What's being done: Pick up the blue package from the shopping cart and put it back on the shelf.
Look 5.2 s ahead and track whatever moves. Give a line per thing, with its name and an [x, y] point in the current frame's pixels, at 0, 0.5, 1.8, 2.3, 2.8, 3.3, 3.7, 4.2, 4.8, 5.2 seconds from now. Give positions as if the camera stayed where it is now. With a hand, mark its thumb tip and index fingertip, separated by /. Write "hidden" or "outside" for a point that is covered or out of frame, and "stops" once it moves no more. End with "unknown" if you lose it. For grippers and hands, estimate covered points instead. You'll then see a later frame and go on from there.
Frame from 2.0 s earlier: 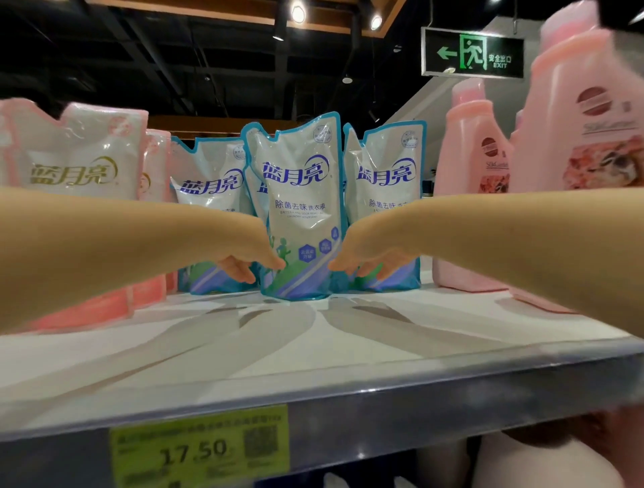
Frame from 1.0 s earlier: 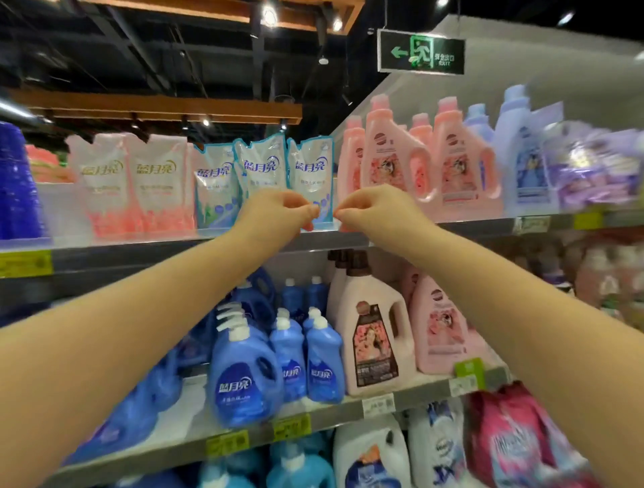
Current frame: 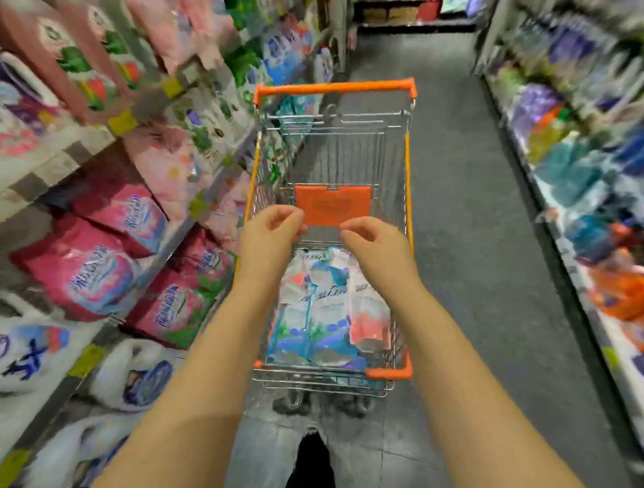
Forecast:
blue and white detergent pouch: [329, 322] [329, 322] [327, 299] [319, 218] outside hidden hidden hidden hidden hidden
left hand: [298, 215]/[304, 217] [326, 279]/[307, 264] [321, 300]/[329, 304] [316, 201]/[310, 199] outside unknown
right hand: [342, 229]/[333, 225] [333, 292]/[338, 287] [321, 298]/[324, 302] [315, 209]/[339, 227] outside unknown

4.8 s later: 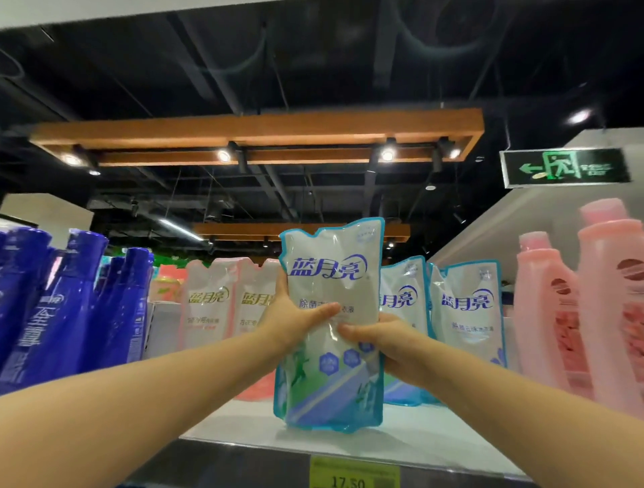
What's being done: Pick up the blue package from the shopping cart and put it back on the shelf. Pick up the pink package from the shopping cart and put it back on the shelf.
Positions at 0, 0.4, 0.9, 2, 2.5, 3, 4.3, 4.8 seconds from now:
left hand: [339, 310]/[307, 270] [317, 297]/[288, 264] [317, 406]/[323, 313] [317, 401]/[330, 336] unknown
right hand: [329, 334]/[330, 329] [337, 345]/[358, 332] [339, 408]/[317, 329] [342, 399]/[328, 336] [340, 400]/[328, 340] [340, 401]/[329, 339] [354, 370]/[354, 370] unknown

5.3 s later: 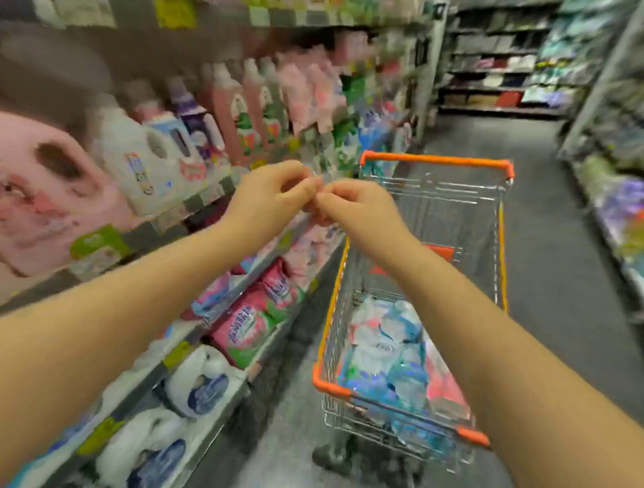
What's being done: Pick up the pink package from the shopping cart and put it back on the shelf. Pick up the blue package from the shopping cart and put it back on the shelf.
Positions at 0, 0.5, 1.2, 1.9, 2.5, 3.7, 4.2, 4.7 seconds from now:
pink and white detergent pouch: [445, 382] [445, 382] [444, 372] [450, 295] [398, 108] hidden hidden hidden
left hand: [319, 178]/[314, 200] [418, 290]/[417, 286] [446, 356]/[441, 367] [444, 283]/[444, 288] [380, 75]/[393, 78] unknown
right hand: [311, 198]/[306, 219] [434, 303]/[433, 304] [456, 366]/[455, 364] [450, 297]/[453, 308] [392, 125]/[391, 119] unknown

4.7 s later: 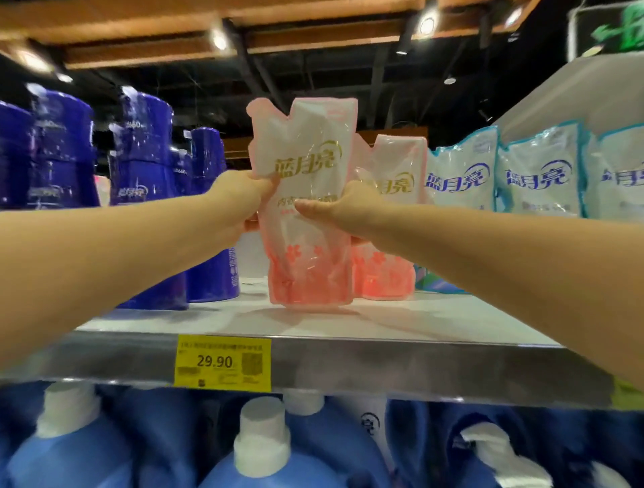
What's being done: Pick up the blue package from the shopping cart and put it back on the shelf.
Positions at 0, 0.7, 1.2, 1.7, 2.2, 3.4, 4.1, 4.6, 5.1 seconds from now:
pink and white detergent pouch: [306, 203] [300, 216] [290, 216] [290, 216] [284, 214] hidden hidden hidden hidden
left hand: [281, 172]/[278, 180] [284, 187]/[281, 188] [288, 220]/[282, 231] [295, 277]/[296, 274] [286, 260]/[280, 260] unknown
right hand: [289, 201]/[307, 207] [289, 212]/[317, 224] [291, 245]/[319, 249] [318, 269]/[318, 275] [302, 280]/[317, 284] unknown

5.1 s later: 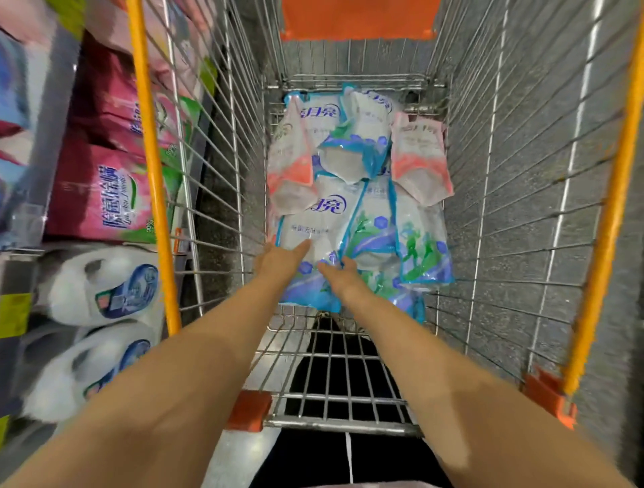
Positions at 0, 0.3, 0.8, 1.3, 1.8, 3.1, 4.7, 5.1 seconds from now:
blue and white detergent pouch: [316, 241] [320, 240] [330, 252] [407, 142] hidden hidden hidden hidden
left hand: [308, 242]/[278, 251] [302, 228]/[288, 242] [335, 237]/[333, 239] [516, 52]/[392, 89] unknown
right hand: [317, 263]/[334, 264] [305, 222]/[313, 248] [317, 228]/[342, 246] [360, 187]/[391, 143] unknown

